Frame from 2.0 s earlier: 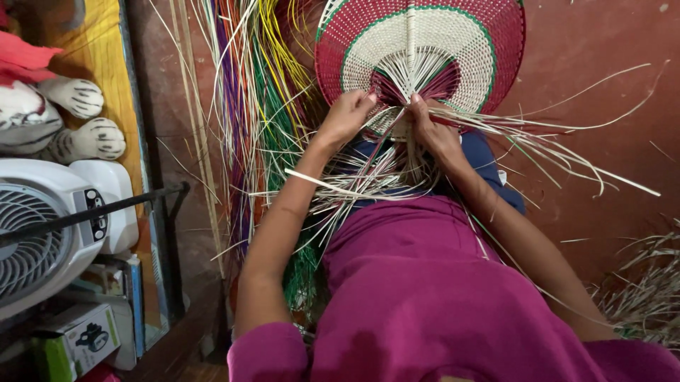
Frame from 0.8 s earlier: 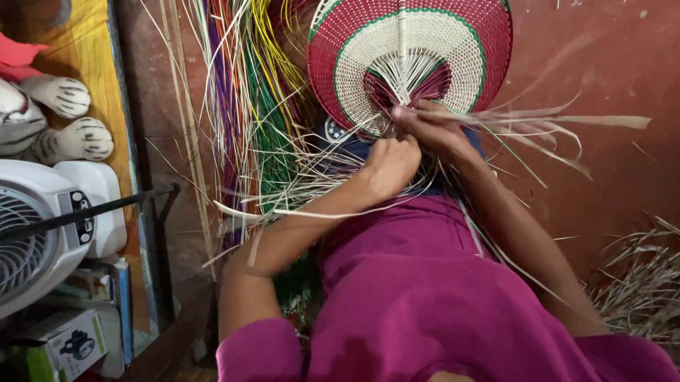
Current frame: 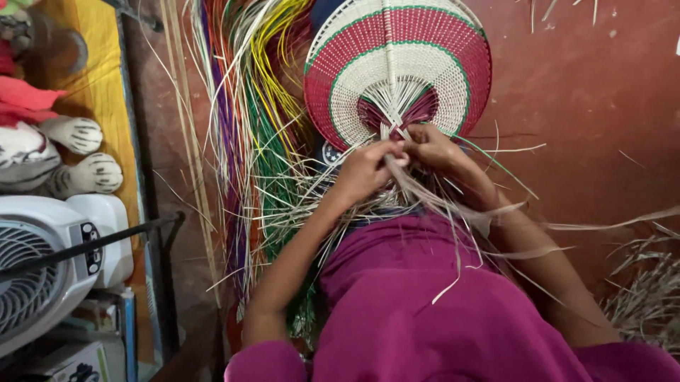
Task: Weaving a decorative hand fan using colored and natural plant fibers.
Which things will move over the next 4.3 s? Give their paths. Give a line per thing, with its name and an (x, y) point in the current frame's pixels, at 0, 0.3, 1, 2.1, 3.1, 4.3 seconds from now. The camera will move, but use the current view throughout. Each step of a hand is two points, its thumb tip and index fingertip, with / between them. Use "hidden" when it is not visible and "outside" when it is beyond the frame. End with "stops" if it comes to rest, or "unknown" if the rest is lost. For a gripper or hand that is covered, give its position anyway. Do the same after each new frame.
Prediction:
red and cream woven hand fan: (393, 76) (391, 76) (389, 76) (378, 73) (403, 75) (405, 76)
left hand: (398, 167)/(395, 154) (324, 229)/(336, 232) (317, 168)/(300, 150) (372, 140)/(357, 107) (394, 137)/(391, 141) (394, 136)/(392, 144)
right hand: (397, 146)/(403, 148) (394, 145)/(405, 148) (390, 143)/(402, 146) (385, 128)/(392, 139) (405, 136)/(411, 147) (412, 141)/(418, 152)

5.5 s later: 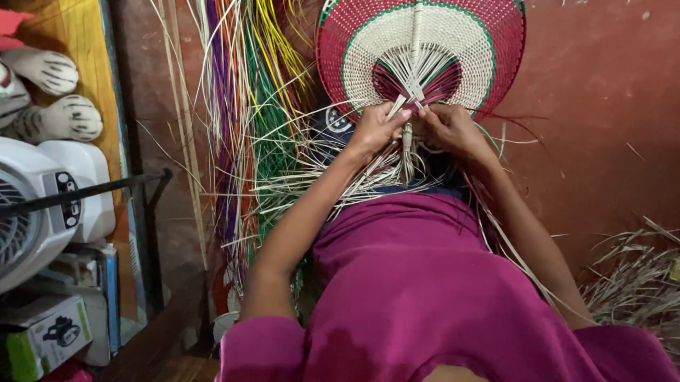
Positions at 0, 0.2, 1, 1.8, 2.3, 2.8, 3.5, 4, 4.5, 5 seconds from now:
red and cream woven hand fan: (416, 47) (416, 48) (418, 49) (409, 48) (412, 50) (408, 49) (403, 48) (402, 43) (409, 40) (408, 37)
right hand: (425, 112)/(428, 130) (423, 112)/(425, 132) (422, 112)/(424, 125) (542, 145)/(535, 133) (420, 122)/(420, 115) (424, 128)/(430, 127) (415, 126)/(416, 125) (406, 85)/(405, 86) (414, 137)/(429, 138) (422, 113)/(426, 107)

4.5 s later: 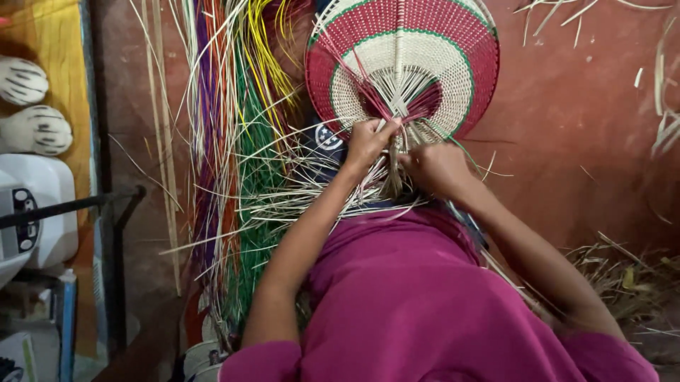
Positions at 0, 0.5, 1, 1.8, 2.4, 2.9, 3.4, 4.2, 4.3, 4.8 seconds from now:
red and cream woven hand fan: (401, 66) (400, 63) (403, 64) (398, 64) (399, 66) (404, 67) (403, 66) (388, 32) stops
left hand: (399, 122)/(397, 133) (403, 121)/(397, 134) (404, 127)/(397, 137) (402, 113)/(392, 138) (404, 113)/(396, 136) (401, 119)/(394, 139) (408, 122)/(393, 141) (404, 96)/(394, 103) (405, 96)/(395, 103) (397, 99)/(382, 114)
right hand: (405, 155)/(418, 157) (411, 134)/(414, 128) (410, 133)/(404, 128) (498, 113)/(486, 101) (408, 123)/(418, 144) (448, 171)/(452, 181) (427, 118)/(424, 134) (416, 107)/(416, 102) (415, 105)/(416, 100) (414, 106)/(417, 114)

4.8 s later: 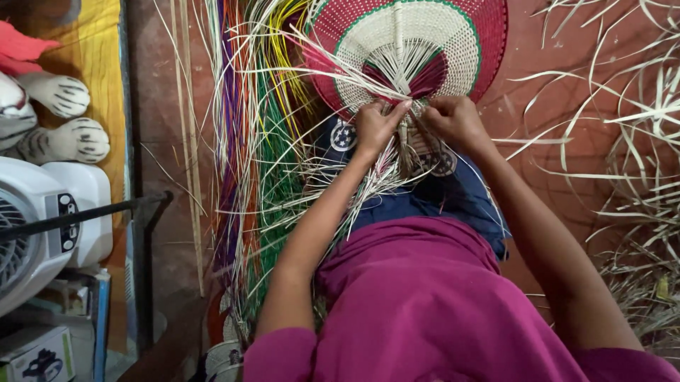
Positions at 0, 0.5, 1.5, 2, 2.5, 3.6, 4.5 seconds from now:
red and cream woven hand fan: (402, 45) (396, 50) (398, 53) (400, 51) (410, 56) (420, 69) (421, 66)
left hand: (408, 106)/(394, 120) (405, 119)/(393, 117) (403, 113)/(398, 114) (407, 110)/(402, 112) (412, 120)/(410, 120) (417, 129)/(418, 134) (410, 135)/(410, 138)
right hand: (425, 112)/(429, 120) (371, 165)/(371, 159) (457, 157)/(438, 151) (425, 146)/(440, 139) (539, 172)/(549, 169) (416, 142)/(420, 143) (418, 143)/(423, 143)

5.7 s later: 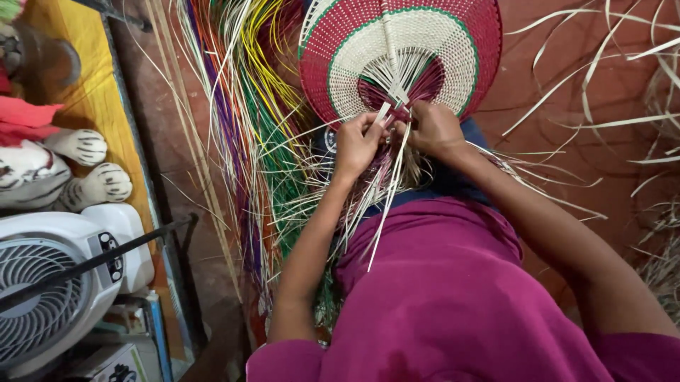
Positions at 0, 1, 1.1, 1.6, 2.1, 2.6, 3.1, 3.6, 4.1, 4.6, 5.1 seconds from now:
left hand: (382, 125)/(385, 120) (407, 159)/(399, 106) (437, 157)/(434, 123) (377, 111)/(379, 127) (387, 124)/(390, 126) (374, 131)/(370, 131) (377, 116)/(377, 124) (381, 120)/(382, 123) (395, 122)/(394, 127) (393, 124)/(393, 126) (378, 125)/(377, 136)
right hand: (399, 124)/(417, 121) (394, 126)/(403, 126) (400, 129)/(402, 126) (399, 97)/(406, 121) (399, 100)/(413, 127) (390, 114)/(413, 121) (398, 99)/(406, 103) (399, 100)/(408, 110) (396, 104)/(408, 114) (391, 112)/(416, 120) (398, 110)/(417, 118)

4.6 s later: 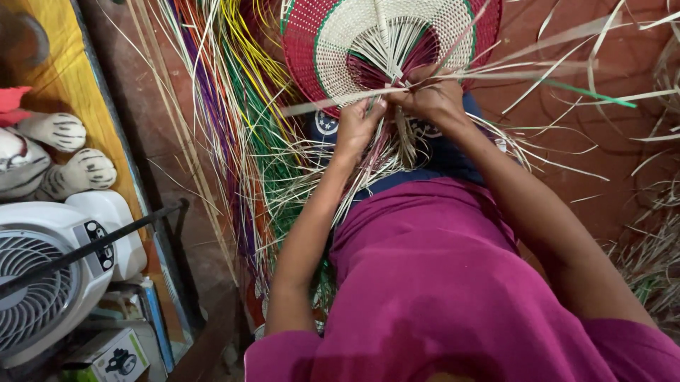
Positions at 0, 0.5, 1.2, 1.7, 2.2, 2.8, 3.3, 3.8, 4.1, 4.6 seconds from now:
red and cream woven hand fan: (387, 28) (389, 28) (386, 28) (388, 28) (381, 28) outside (365, 1) (353, 17) (387, 10) (381, 22)
left hand: (387, 102)/(387, 104) (371, 103)/(370, 116) (426, 150)/(424, 153) (406, 121)/(436, 86) (360, 159)/(361, 158) (362, 87)/(338, 52) (366, 92)/(358, 90) (365, 117)/(355, 109) (379, 97)/(378, 104) (370, 109)/(362, 104)
right hand: (385, 89)/(412, 97) (392, 86)/(413, 95) (415, 108)/(421, 102) (404, 104)/(405, 108) (406, 112)/(412, 109) (375, 62)/(375, 61) (381, 82)/(381, 86) (379, 96)/(390, 103) (388, 102)/(400, 105) (386, 111)/(394, 110)

